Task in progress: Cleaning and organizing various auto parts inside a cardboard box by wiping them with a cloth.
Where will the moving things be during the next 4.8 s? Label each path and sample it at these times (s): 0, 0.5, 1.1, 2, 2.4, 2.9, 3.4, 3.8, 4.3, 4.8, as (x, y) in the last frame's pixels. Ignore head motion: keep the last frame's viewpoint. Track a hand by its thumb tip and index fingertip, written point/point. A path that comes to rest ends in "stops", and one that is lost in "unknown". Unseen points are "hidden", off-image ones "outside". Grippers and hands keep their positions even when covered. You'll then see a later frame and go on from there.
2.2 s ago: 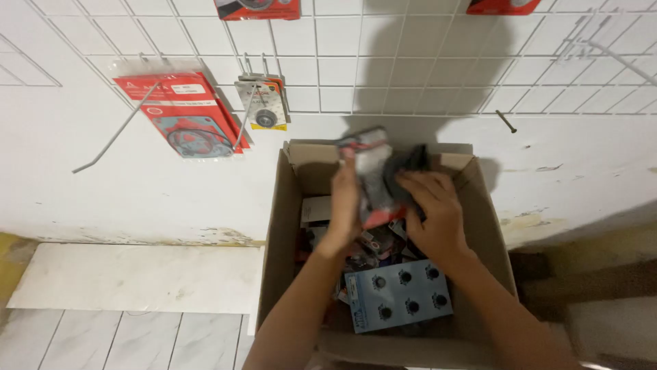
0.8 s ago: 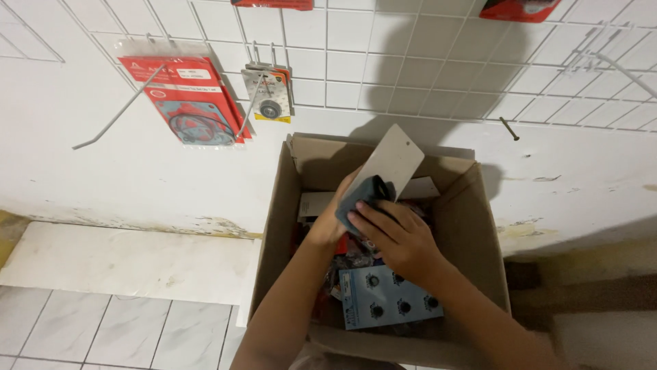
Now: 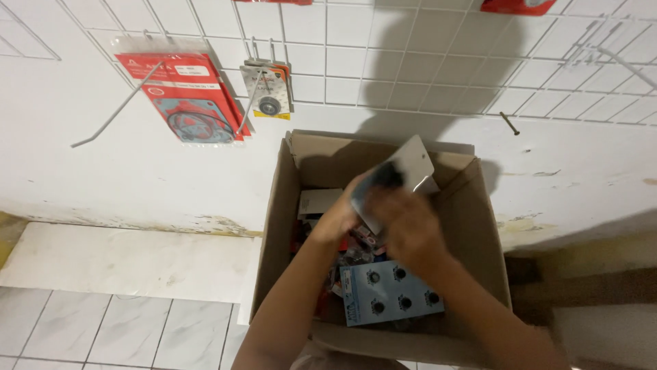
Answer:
red and black blister pack with white back: (393, 183) (390, 178) (374, 173) (375, 173) (376, 171) (398, 189) (388, 191) (397, 186) stops
dark gray cloth: (378, 185) (364, 197) (417, 157) (423, 151) (416, 155) (432, 153) (411, 159) (440, 145) (425, 154) (445, 143)
left hand: (376, 160)/(394, 177) (375, 167)/(381, 181) (366, 160)/(386, 188) (376, 160)/(397, 183) (383, 161)/(401, 181) (387, 162)/(400, 180) (382, 160)/(393, 173) (392, 172)/(401, 163) (400, 173)/(406, 149) (395, 171)/(406, 149)
right hand: (392, 207)/(372, 202) (386, 213)/(362, 207) (422, 187)/(396, 172) (428, 178)/(406, 161) (421, 185)/(401, 170) (432, 186)/(412, 160) (410, 193)/(399, 176) (437, 171)/(427, 145) (436, 186)/(416, 155) (448, 173)/(431, 146)

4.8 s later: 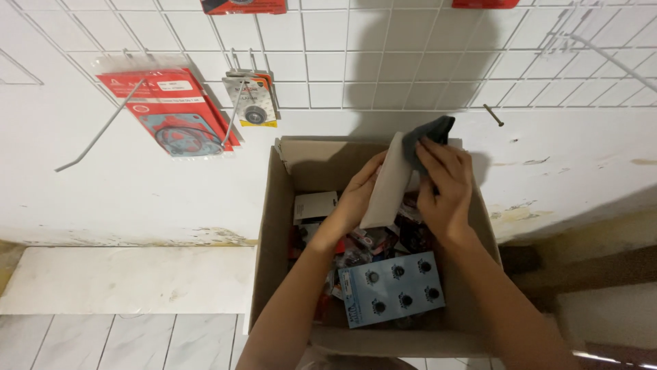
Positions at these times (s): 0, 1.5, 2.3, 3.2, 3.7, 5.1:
red and black blister pack with white back: (387, 183) (364, 172) (362, 166) (353, 163) (376, 174) (367, 179)
dark gray cloth: (425, 142) (353, 211) (363, 203) (384, 172) (386, 176) (376, 197)
left hand: (380, 172)/(390, 149) (344, 154)/(358, 150) (326, 158)/(341, 147) (332, 165)/(351, 153) (360, 163)/(372, 144) (366, 169)/(382, 167)
right hand: (431, 171)/(412, 145) (368, 225)/(346, 223) (372, 220)/(369, 224) (388, 198)/(377, 185) (387, 200)/(376, 187) (391, 213)/(372, 210)

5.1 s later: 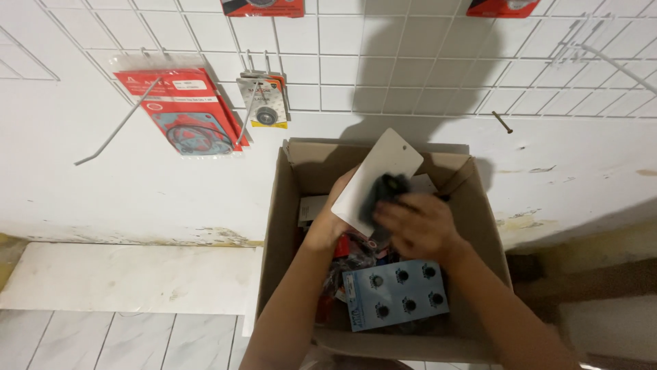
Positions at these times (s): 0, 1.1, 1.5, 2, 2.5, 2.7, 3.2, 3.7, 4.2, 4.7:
red and black blister pack with white back: (376, 181) (390, 191) (398, 193) (398, 207) (400, 202) (396, 209) (394, 199) (398, 181) (400, 178) (400, 188)
dark gray cloth: (384, 199) (425, 153) (430, 151) (410, 168) (418, 160) (409, 168) (415, 161) (433, 175) (422, 164) (401, 170)
left hand: (374, 171)/(390, 169) (384, 174)/(399, 171) (375, 161)/(404, 152) (387, 155)/(392, 149) (380, 156)/(388, 150) (386, 157)/(390, 155) (378, 148)/(391, 150) (390, 172)/(378, 136) (412, 194)/(399, 152) (386, 154)/(396, 153)
right hand: (399, 215)/(380, 212) (418, 184)/(413, 166) (426, 180)/(419, 160) (412, 189)/(402, 169) (419, 183)/(407, 166) (410, 190)/(400, 172) (416, 185)/(406, 164) (403, 180)/(419, 161) (429, 178)/(430, 155) (408, 191)/(396, 173)

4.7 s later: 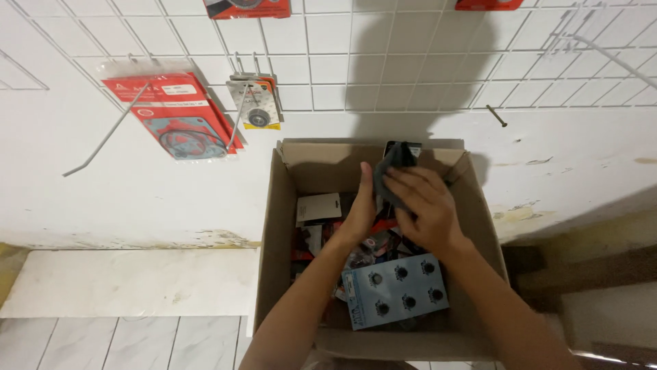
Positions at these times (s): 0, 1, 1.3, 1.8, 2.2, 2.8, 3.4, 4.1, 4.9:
red and black blister pack with white back: (392, 188) (393, 199) (391, 190) (376, 182) (354, 164) (353, 163) (364, 174) (391, 193) (391, 199)
dark gray cloth: (392, 171) (392, 175) (385, 184) (374, 190) (374, 190) (377, 198) (394, 189) (401, 173) (403, 170)
left hand: (377, 156)/(388, 154) (376, 155)/(393, 162) (347, 160)/(373, 179) (369, 148)/(387, 163) (340, 140)/(371, 144) (338, 153)/(359, 138) (360, 156)/(358, 159) (401, 202)/(395, 181) (400, 187)/(392, 169)
right hand: (400, 191)/(387, 174) (400, 195)/(383, 181) (400, 207)/(380, 192) (389, 210)/(371, 207) (387, 208)/(368, 202) (383, 219)/(367, 211) (404, 206)/(384, 203) (410, 183)/(395, 174) (408, 185)/(397, 168)

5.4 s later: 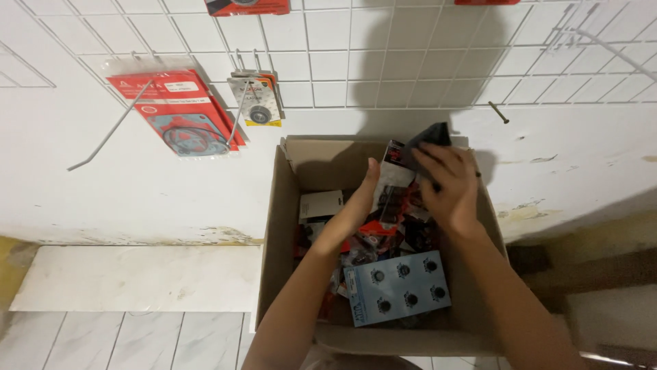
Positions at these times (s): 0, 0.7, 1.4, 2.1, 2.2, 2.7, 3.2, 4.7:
red and black blister pack with white back: (391, 187) (370, 176) (387, 169) (377, 169) (378, 169) (373, 170) (386, 173) (389, 184)
dark gray cloth: (426, 148) (440, 165) (402, 172) (402, 162) (395, 172) (368, 199) (364, 196) (420, 159)
left hand: (377, 164)/(382, 160) (364, 161)/(365, 149) (381, 150)/(385, 146) (359, 153)/(381, 164) (359, 153)/(380, 164) (351, 146)/(379, 162) (372, 172)/(384, 162) (385, 166)/(396, 159)
right hand: (426, 170)/(411, 153) (454, 162)/(455, 141) (395, 179)/(402, 162) (396, 185)/(390, 171) (395, 195)/(387, 181) (374, 220)/(363, 200) (374, 210)/(364, 200) (415, 173)/(417, 147)

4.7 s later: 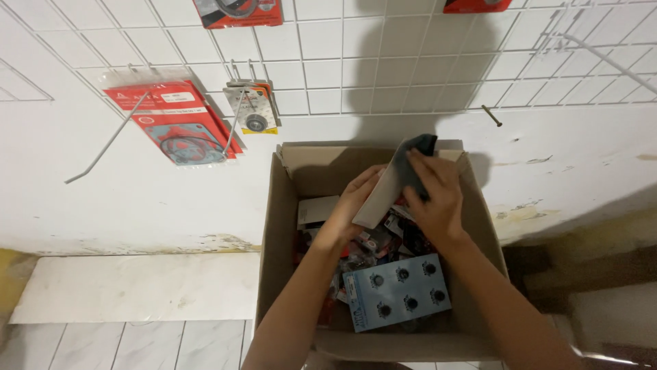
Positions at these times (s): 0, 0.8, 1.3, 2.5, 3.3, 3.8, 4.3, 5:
red and black blister pack with white back: (385, 188) (370, 169) (379, 178) (383, 180) (390, 180) (393, 181) (380, 185) (388, 182)
dark gray cloth: (415, 162) (362, 211) (370, 186) (361, 205) (366, 201) (366, 204) (414, 156) (425, 156)
left hand: (380, 170)/(392, 163) (356, 164)/(372, 162) (364, 179)/(376, 163) (371, 166)/(383, 171) (376, 173)/(385, 171) (374, 183)/(391, 172) (376, 173)/(390, 165) (382, 168)/(397, 165)
right hand: (410, 176)/(411, 151) (369, 222)/(356, 218) (372, 209)/(361, 198) (364, 222)/(360, 215) (374, 212)/(359, 208) (371, 217)/(358, 209) (405, 177)/(402, 160) (419, 172)/(419, 148)

